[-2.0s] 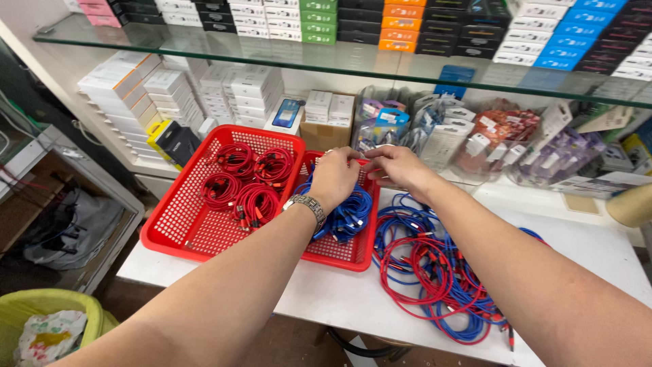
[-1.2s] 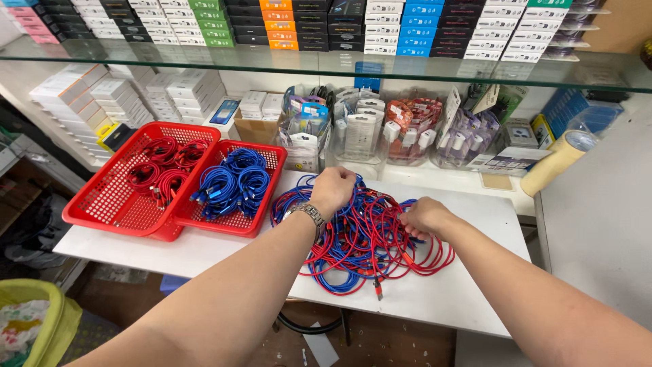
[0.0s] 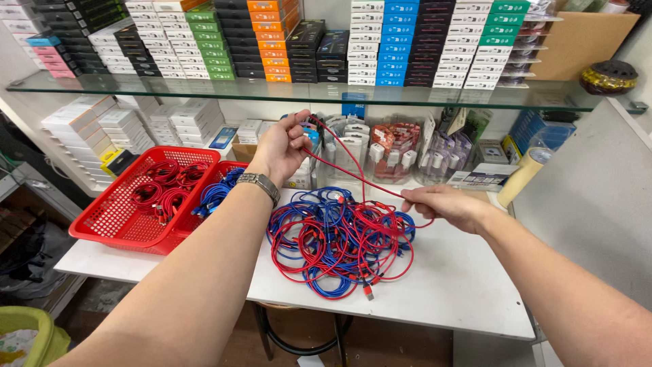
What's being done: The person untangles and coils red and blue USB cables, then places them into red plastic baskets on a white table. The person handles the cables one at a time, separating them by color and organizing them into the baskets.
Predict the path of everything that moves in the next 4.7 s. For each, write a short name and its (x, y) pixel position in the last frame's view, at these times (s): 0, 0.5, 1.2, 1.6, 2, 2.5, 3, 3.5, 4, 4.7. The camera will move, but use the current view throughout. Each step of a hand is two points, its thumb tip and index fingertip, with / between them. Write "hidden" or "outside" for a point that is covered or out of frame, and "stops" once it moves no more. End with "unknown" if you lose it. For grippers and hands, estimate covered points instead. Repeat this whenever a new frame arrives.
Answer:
red USB cable: (362, 181) (348, 149) (395, 126) (395, 142) (389, 191) (384, 173) (403, 149) (410, 213) (388, 137) (339, 158)
left hand: (292, 116)/(306, 114) (235, 123)/(249, 126) (339, 177)/(323, 173) (365, 170)/(384, 173) (370, 250)/(397, 249) (357, 165)/(360, 148) (342, 132)/(335, 137) (302, 147)/(297, 148) (324, 154)/(330, 173) (309, 170)/(305, 191)
right hand: (404, 185)/(404, 202) (440, 134)/(442, 159) (423, 118)/(407, 128) (412, 138)/(403, 151) (432, 180)/(404, 193) (366, 150)/(347, 166) (462, 168)/(445, 180) (466, 239)/(468, 215) (425, 128)/(421, 140) (369, 153)/(363, 164)

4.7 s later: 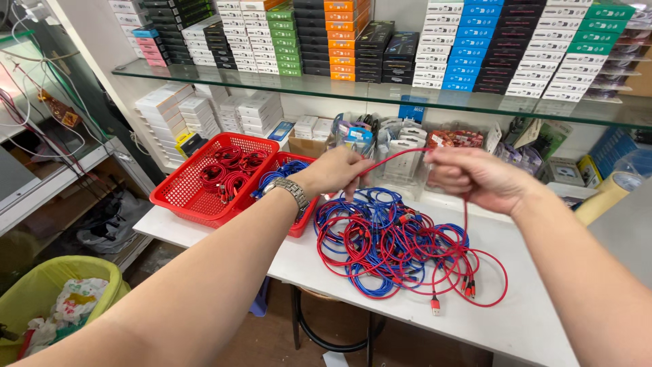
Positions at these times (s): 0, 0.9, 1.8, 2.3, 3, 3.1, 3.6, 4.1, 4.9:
red USB cable: (410, 152) (411, 166) (428, 172) (367, 102) (384, 181) (387, 188) (373, 139) (381, 217) (381, 147)
left hand: (372, 163)/(364, 184) (387, 179)/(387, 204) (378, 181)/(354, 208) (349, 68)/(354, 61) (341, 208)/(333, 203) (360, 219)/(353, 227) (359, 119)/(366, 115) (400, 213)/(392, 228) (394, 144)/(399, 158)
right hand: (437, 152)/(429, 162) (441, 154)/(434, 165) (465, 171)/(456, 177) (404, 198)/(395, 204) (452, 166)/(442, 157) (465, 160)/(460, 151) (415, 201)/(393, 207) (462, 149)/(448, 156) (404, 187)/(400, 183)

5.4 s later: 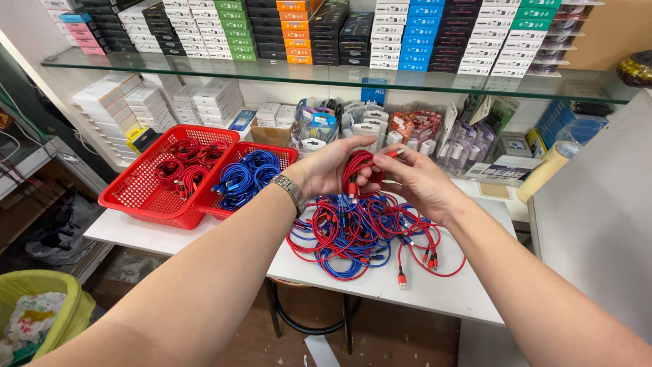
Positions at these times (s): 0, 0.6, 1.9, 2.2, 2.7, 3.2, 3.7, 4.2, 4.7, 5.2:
red USB cable: (360, 171) (377, 178) (279, 153) (211, 159) (173, 166) (175, 174) stops
red USB cable: (433, 256) (433, 256) (433, 256) (433, 256) (433, 256) (433, 256) (433, 256) (443, 249) (421, 114) (429, 165)
left hand: (370, 136)/(369, 168) (371, 167)/(363, 166) (271, 146)/(271, 144) (202, 161)/(203, 157) (158, 166)/(156, 163) (179, 155)/(177, 150) (288, 149)/(289, 146) (371, 170)/(375, 171) (379, 107)/(388, 116) (378, 118)/(384, 140)
right hand: (380, 158)/(380, 161) (394, 177)/(394, 173) (297, 146)/(291, 142) (225, 152)/(223, 146) (189, 163)/(187, 153) (190, 154)/(193, 149) (304, 161)/(305, 159) (395, 227)/(402, 227) (435, 121)/(422, 130) (415, 138)/(408, 145)

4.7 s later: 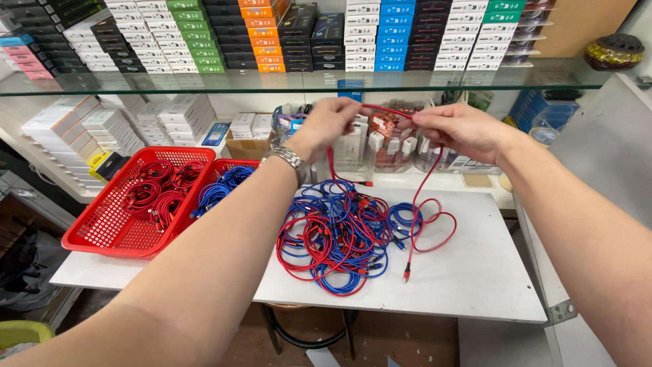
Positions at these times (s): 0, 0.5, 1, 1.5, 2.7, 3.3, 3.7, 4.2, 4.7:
red USB cable: (402, 114) (407, 169) (368, 163) (381, 147) (351, 146) (385, 151) (361, 141) (373, 157) (355, 174)
left hand: (359, 107)/(368, 116) (358, 119)/(366, 141) (283, 110)/(298, 114) (403, 167)/(402, 182) (355, 79)/(375, 79) (388, 136)/(399, 167) (386, 109)/(402, 118) (396, 126)/(396, 149) (369, 157)/(362, 174)
right hand: (417, 119)/(404, 129) (397, 137)/(391, 144) (480, 194)/(478, 220) (442, 136)/(404, 152) (369, 191)/(363, 202) (460, 124)/(453, 132) (368, 209)/(352, 224) (454, 146)/(446, 154) (416, 167)/(410, 182)

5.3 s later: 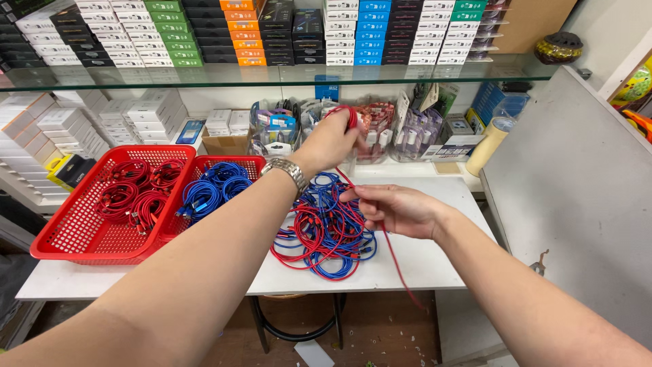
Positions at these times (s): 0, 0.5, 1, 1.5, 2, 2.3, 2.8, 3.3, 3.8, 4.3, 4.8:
red USB cable: (346, 122) (371, 130) (349, 186) (368, 133) (353, 141) (370, 164) (375, 173) (363, 172) (340, 169) (329, 161) (232, 165)
left hand: (360, 127)/(360, 129) (367, 99)/(374, 114) (356, 174)/(337, 198) (376, 99)/(385, 108) (359, 136)/(349, 147) (377, 147)/(369, 168) (381, 148)/(381, 159) (365, 167)/(364, 163) (344, 162)/(339, 154) (317, 161)/(310, 158) (213, 165)/(209, 164)
right hand: (360, 189)/(346, 202) (403, 166)/(393, 172) (406, 178)/(396, 189) (371, 173)/(366, 173) (368, 159)/(362, 163) (382, 154)/(378, 150) (386, 148)/(379, 156) (368, 166)/(366, 163) (358, 167)/(357, 169) (342, 158)/(337, 160) (247, 161)/(249, 155)

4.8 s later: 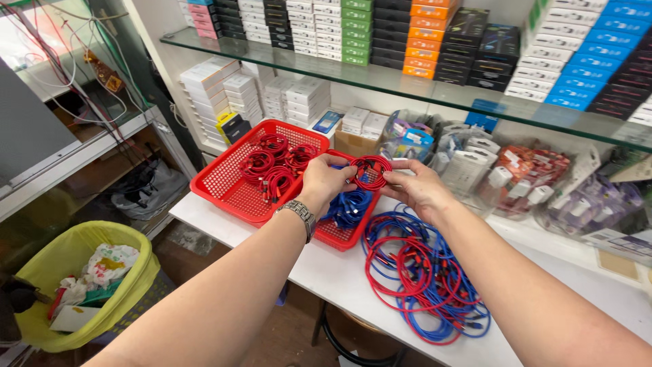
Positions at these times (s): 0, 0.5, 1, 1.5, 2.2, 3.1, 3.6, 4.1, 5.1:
red USB cable: (371, 172) (255, 179) (251, 192) stops
red USB cable: (407, 270) (407, 270) (407, 270) (407, 270) (407, 270) (517, 202) (467, 224) (555, 247) (523, 218)
left hand: (355, 168)/(350, 164) (240, 177)/(237, 174) (240, 195)/(239, 193) (281, 146)/(284, 147) (440, 214)/(438, 214) (427, 232)/(407, 251) (495, 204)/(472, 216) (457, 259)/(443, 239) (525, 195)/(525, 187)
right hand: (387, 173)/(389, 167) (271, 177)/(275, 177) (245, 197)/(265, 188) (286, 153)/(283, 156) (468, 262)/(465, 266) outside (503, 234)/(493, 225) (643, 221)/(633, 252) (564, 196)/(543, 208)

